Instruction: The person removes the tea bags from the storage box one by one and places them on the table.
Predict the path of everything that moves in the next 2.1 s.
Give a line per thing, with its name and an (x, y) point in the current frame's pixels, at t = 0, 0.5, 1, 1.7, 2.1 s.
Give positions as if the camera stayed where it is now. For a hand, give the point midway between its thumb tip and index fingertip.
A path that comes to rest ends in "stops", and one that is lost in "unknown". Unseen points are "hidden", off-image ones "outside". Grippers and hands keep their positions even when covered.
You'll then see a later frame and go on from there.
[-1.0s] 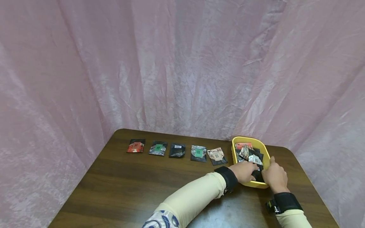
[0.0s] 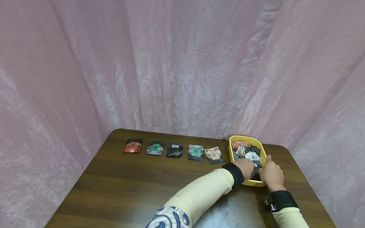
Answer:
black tea bag with barcode: (255, 173) (255, 173) (254, 172) (249, 169) (240, 164)

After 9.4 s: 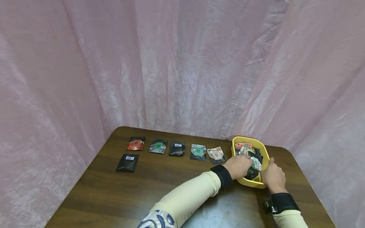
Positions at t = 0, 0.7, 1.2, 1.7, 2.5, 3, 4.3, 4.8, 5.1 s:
green-label patterned tea bag: (249, 158) (208, 161) (166, 165) (153, 168) (152, 168) (155, 170) (149, 167) stops
white patterned tea bag: (255, 165) (255, 165) (255, 165) (255, 165) (255, 165) (255, 165) (255, 165) (259, 173) (261, 173)
left hand: (246, 166) (204, 159) (164, 164) (151, 167) (147, 167) (158, 167) (244, 162) (250, 173) (248, 172)

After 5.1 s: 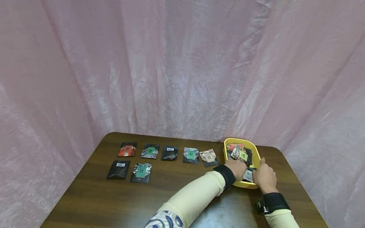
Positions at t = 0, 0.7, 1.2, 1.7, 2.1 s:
left hand: (241, 173) (240, 172) (240, 171) (240, 170) (235, 166)

